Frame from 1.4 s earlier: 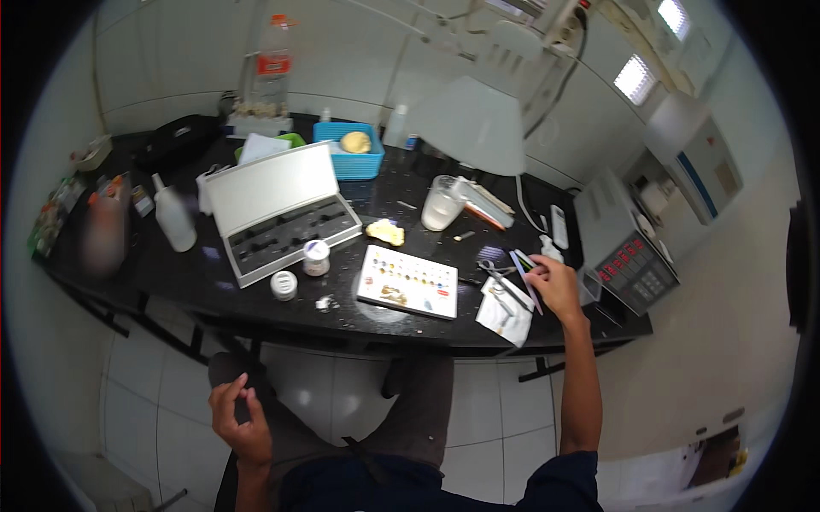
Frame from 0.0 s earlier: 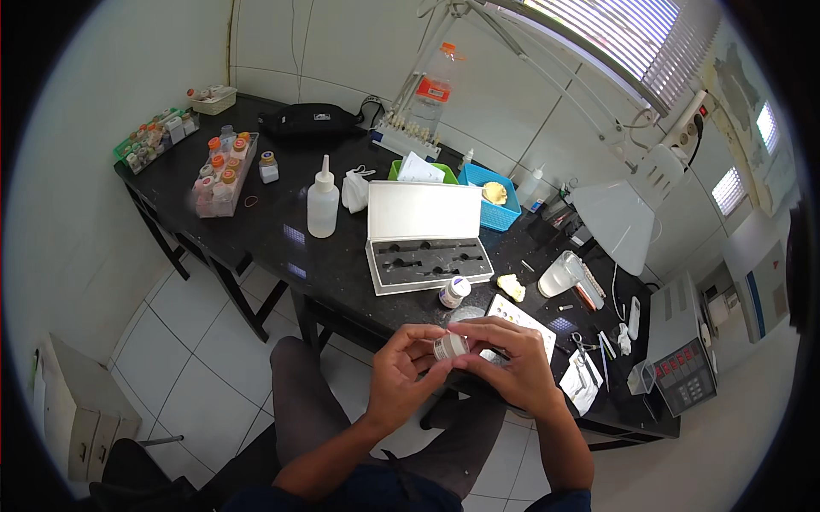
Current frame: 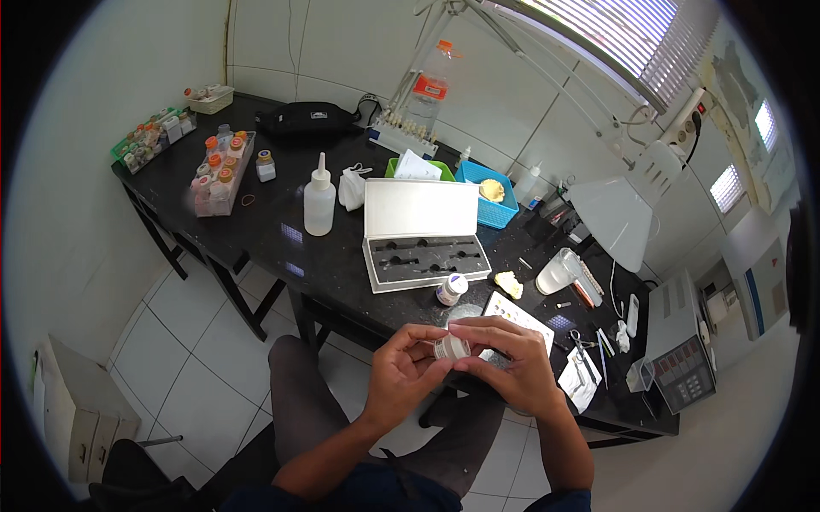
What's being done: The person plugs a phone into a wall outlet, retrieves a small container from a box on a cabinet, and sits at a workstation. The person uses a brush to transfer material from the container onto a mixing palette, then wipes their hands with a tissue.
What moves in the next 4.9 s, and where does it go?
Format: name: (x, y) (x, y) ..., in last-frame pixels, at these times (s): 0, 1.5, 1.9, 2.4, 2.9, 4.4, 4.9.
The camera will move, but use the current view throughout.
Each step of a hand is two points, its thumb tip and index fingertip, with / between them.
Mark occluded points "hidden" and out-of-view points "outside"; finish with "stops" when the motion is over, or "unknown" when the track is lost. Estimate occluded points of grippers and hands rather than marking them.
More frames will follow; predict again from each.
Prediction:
small white jar: (451, 347) (405, 427) (372, 412) (311, 369) (265, 356) (109, 355) (80, 341)
left hand: (450, 362)/(443, 333) (390, 420)/(398, 413) (354, 407)/(368, 407) (292, 364)/(306, 366) (248, 444)/(232, 446) (74, 419)/(81, 416) (67, 427)/(77, 433)
right hand: (458, 364)/(454, 326) (415, 440)/(410, 411) (372, 423)/(370, 404) (304, 378)/(307, 363) (258, 365)/(254, 345) (99, 363)/(101, 355) (72, 348)/(75, 343)

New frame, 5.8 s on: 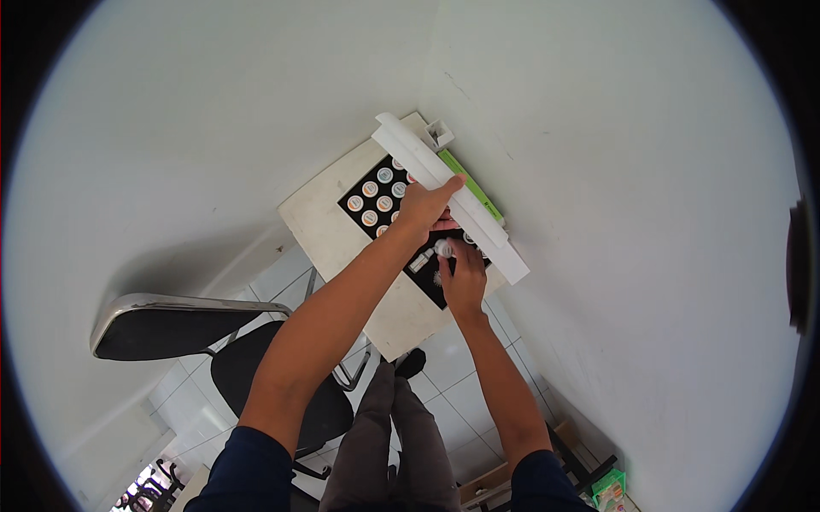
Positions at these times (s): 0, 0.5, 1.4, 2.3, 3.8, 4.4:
flat lidded box of jars: (436, 218) (447, 221) (440, 280) (430, 254) hidden hidden
white sheet of paper with notes: (433, 173) (434, 181) (410, 214) (431, 215) stops
left hand: (464, 178)/(454, 193) (455, 188)/(443, 198) (383, 247)/(369, 249) (328, 330)/(322, 323) unknown
right hand: (442, 259)/(451, 240) (443, 265)/(445, 241) (472, 263)/(497, 253) (394, 479)/(397, 469) (298, 497)/(301, 493) outside

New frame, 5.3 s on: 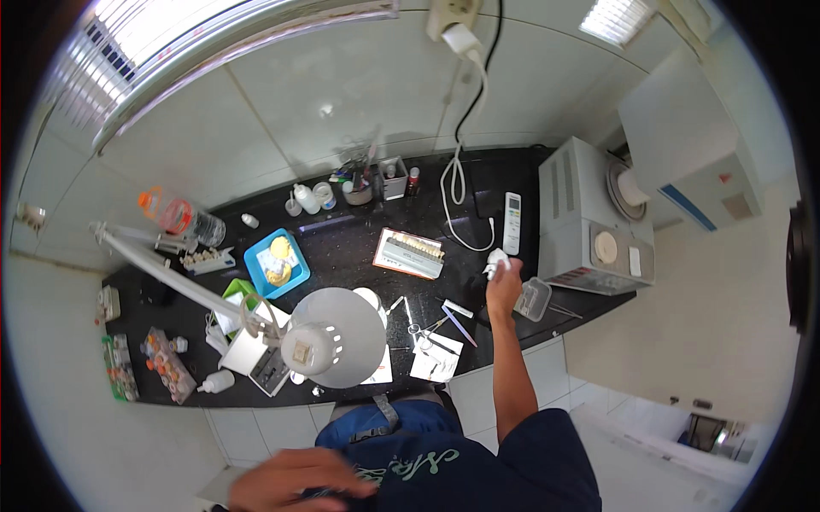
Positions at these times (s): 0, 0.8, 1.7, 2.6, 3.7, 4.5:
crumpled white tissue: (496, 262) (512, 336) (543, 341) (529, 354) (537, 334) (544, 331)
left hand: (340, 508)/(362, 481) (490, 315)/(489, 312) (532, 330)/(522, 320) (525, 348)/(513, 338) unknown
right hand: (500, 264)/(506, 263) (524, 325)/(521, 316) (532, 335)/(524, 323) (530, 345)/(523, 327) (543, 325)/(534, 316) (554, 323)/(535, 319)

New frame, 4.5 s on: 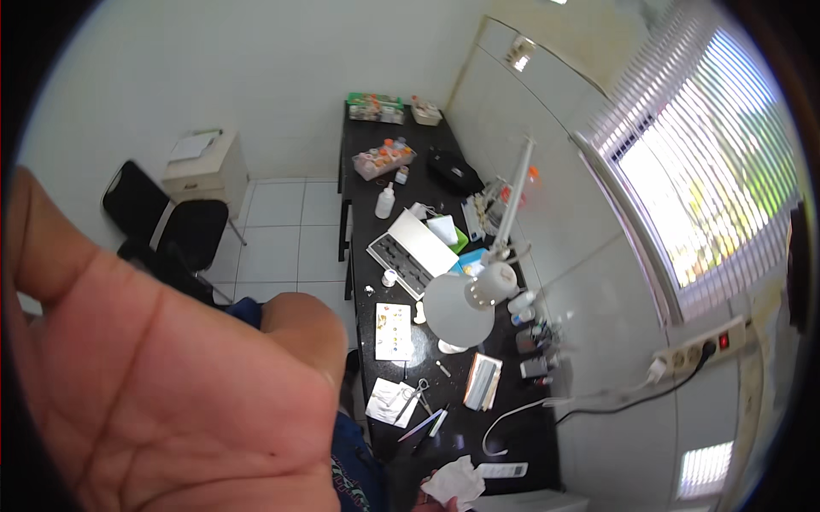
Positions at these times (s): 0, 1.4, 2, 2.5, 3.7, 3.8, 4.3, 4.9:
crumpled white tissue: (454, 484) outside outside hidden hidden hidden hidden (452, 502)
right hand: (452, 497)/(453, 479) outside unknown

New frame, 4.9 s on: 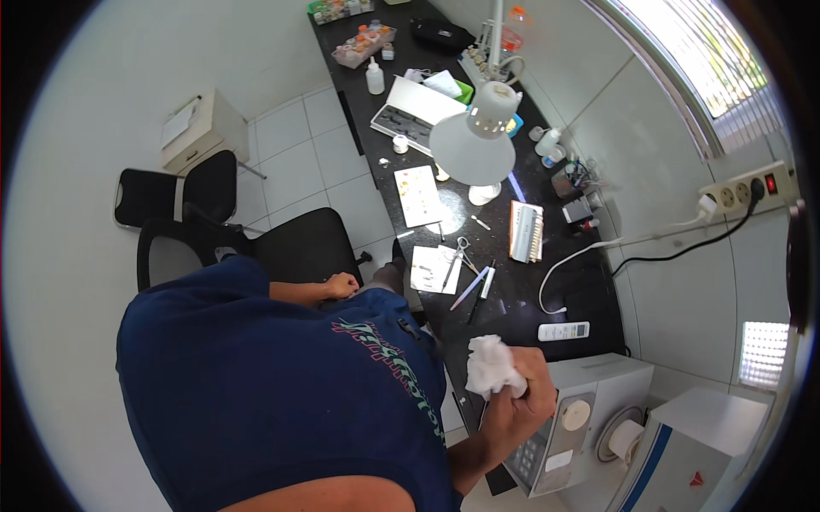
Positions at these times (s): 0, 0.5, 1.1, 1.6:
crumpled white tissue: (492, 366) (543, 488) hidden hidden
right hand: (491, 369)/(510, 343) outside (606, 497)/(638, 452) (646, 457)/(672, 413)

